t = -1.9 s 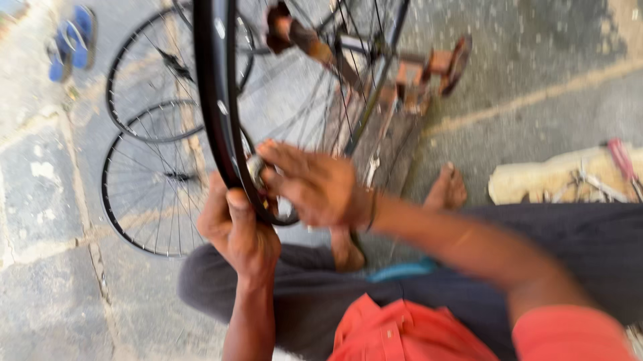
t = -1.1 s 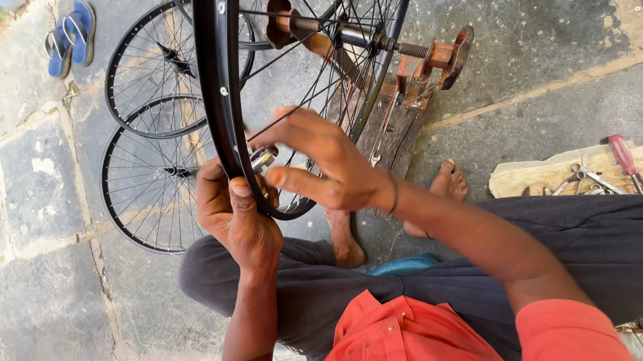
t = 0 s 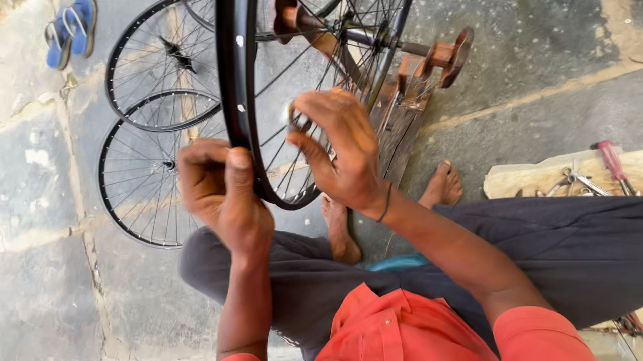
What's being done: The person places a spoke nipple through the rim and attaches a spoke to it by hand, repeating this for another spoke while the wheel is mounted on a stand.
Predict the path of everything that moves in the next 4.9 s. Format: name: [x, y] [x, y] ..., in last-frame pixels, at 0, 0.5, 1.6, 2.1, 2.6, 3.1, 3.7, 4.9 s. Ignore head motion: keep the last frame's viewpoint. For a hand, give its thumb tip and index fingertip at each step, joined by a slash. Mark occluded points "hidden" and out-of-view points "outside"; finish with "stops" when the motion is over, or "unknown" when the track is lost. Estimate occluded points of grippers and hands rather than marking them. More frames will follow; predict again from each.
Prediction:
black spoked bicycle wheel: [306, 75] [302, 72] [295, 85] [293, 98] [308, 95] [304, 109] stops
round metal spoke wrench: [297, 117] [268, 145] [268, 148] [311, 64] hidden hidden hidden hidden
left hand: [239, 156]/[232, 166] [238, 160]/[253, 139] [234, 164]/[263, 160] [225, 122]/[214, 115] [245, 165]/[260, 163] [286, 203]/[281, 191] [302, 196]/[289, 187] [312, 203]/[296, 186]
right hand: [288, 139]/[304, 107] [265, 162]/[263, 121] [263, 178]/[261, 122] [307, 101]/[313, 72] [394, 144]/[393, 153] [352, 149]/[378, 168] [353, 147]/[379, 167] [356, 145]/[381, 161]

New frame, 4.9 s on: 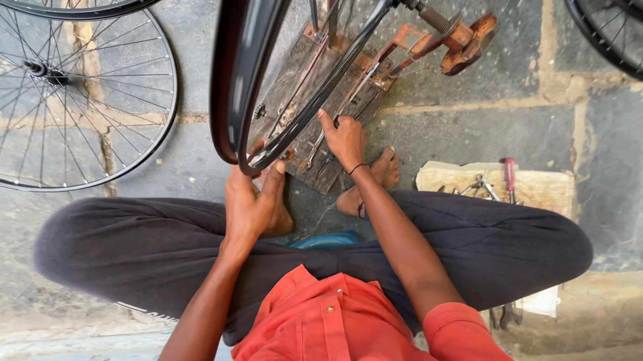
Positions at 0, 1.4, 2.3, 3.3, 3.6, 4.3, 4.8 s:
black spoked bicycle wheel: [286, 60] [336, 25] [265, 77] [239, 73] [279, 72] [251, 79] [257, 74]
round metal spoke wrench: hidden [292, 119] [278, 153] [264, 174] [279, 175] [280, 158] [279, 153]
left hand: [281, 168]/[262, 146] [251, 72]/[271, 85] [300, 167]/[275, 167] [256, 153]/[255, 160] [285, 151]/[288, 172] [298, 161]/[269, 152] [289, 148]/[272, 151]
right hand: [320, 113]/[339, 135] [305, 130]/[293, 98] [286, 179]/[293, 169] [280, 180]/[287, 167] [274, 203]/[288, 192] [287, 165]/[293, 152] [284, 176]/[292, 160]

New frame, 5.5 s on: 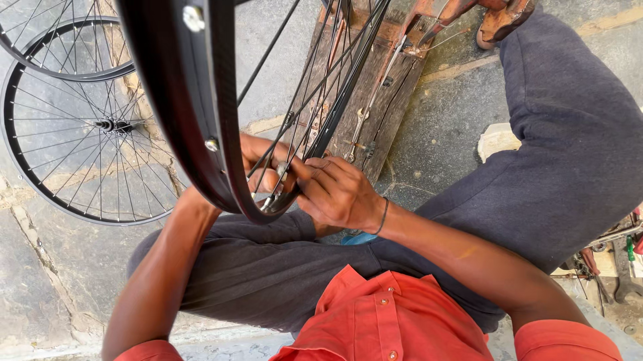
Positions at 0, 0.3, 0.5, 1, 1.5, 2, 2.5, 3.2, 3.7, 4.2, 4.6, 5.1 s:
black spoked bicycle wheel: [251, 85] [249, 84] [245, 81] [248, 87] [263, 86] [267, 87] [260, 89] [253, 81] [231, 79] [254, 84] [245, 84] [239, 81]
round metal spoke wrench: [281, 180] [283, 176] [282, 172] [278, 177] [287, 164] [296, 153] [297, 164] [284, 170] [283, 169] [271, 132] [294, 149] [296, 159]
left hand: [280, 185]/[303, 168] [282, 181]/[299, 178] [281, 177]/[282, 177] [280, 180]/[265, 169] [198, 157]/[208, 130] [294, 145]/[290, 146] [295, 164]/[285, 154] [272, 163]/[302, 156] [297, 173]/[285, 169] [278, 146]/[268, 136] [302, 150]/[283, 148] [292, 158]/[294, 146]
right hand: [299, 194]/[306, 182] [300, 190]/[305, 181] [301, 185]/[307, 169] [322, 156]/[323, 140] [324, 148]/[326, 140] [314, 165]/[316, 151] [313, 168]/[315, 151] [302, 181]/[309, 168] [304, 176]/[310, 161] [319, 160]/[320, 146] stops

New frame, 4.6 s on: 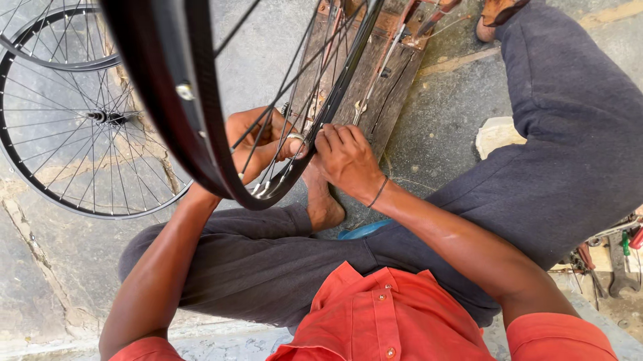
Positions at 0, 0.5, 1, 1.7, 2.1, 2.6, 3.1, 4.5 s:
black spoked bicycle wheel: [246, 80] [240, 76] [233, 78] [247, 80] [257, 55] [273, 63] [275, 40] [327, 37]
round metal spoke wrench: [295, 145] [296, 156] [287, 166] [279, 167] [274, 168] [367, 68] [349, 104] [303, 175]
left hand: [303, 147]/[284, 144] [293, 155]/[294, 143] [278, 157]/[305, 150] [320, 154]/[283, 146] [239, 130]/[254, 146] [107, 147]/[151, 69] [249, 145]/[252, 138] [307, 103]/[300, 98]
right hand: [315, 158]/[322, 137] [317, 159]/[323, 141] [307, 167]/[316, 156] [315, 169]/[321, 152] [283, 185]/[276, 166] [355, 103]/[367, 73] [340, 106]/[354, 91] [285, 174]/[302, 174]

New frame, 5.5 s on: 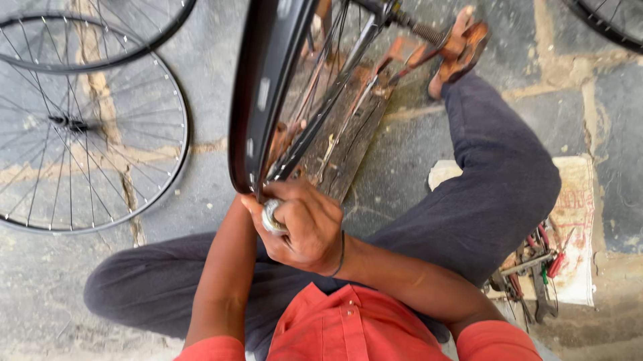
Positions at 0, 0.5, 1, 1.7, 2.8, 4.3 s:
black spoked bicycle wheel: [306, 70] [286, 82] [289, 80] [318, 63] [325, 35] [395, 26]
round metal spoke wrench: [274, 217] [296, 177] [299, 175] [304, 147] [292, 109] outside
left hand: [297, 127]/[288, 124] [298, 123]/[286, 126] [300, 120]/[285, 131] [254, 161]/[270, 161] [246, 110]/[238, 120] [231, 166]/[186, 119]
right hand: [242, 198]/[282, 213] [288, 178]/[303, 175] [289, 174]/[301, 169] [305, 164]/[304, 137] [283, 122]/[301, 100] [369, 13]/outside

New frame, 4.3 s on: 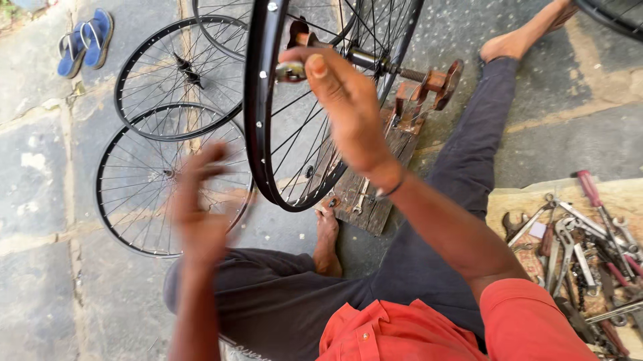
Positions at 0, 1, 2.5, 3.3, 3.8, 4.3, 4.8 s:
round metal spoke wrench: [290, 71] [320, 118] [293, 143] [323, 149] [287, 152] [290, 159] [299, 153]
left hand: [246, 189]/[215, 156] [291, 168]/[264, 131] [292, 170]/[263, 154] [289, 194]/[254, 143] [288, 192]/[274, 163] [293, 192]/[281, 156] [297, 181]/[273, 147]
right hand: [304, 76]/[298, 49] [314, 137]/[325, 107] [297, 137]/[287, 124] [318, 167]/[330, 132] [280, 163]/[275, 140] [290, 161]/[297, 148] [293, 155]/[300, 138]

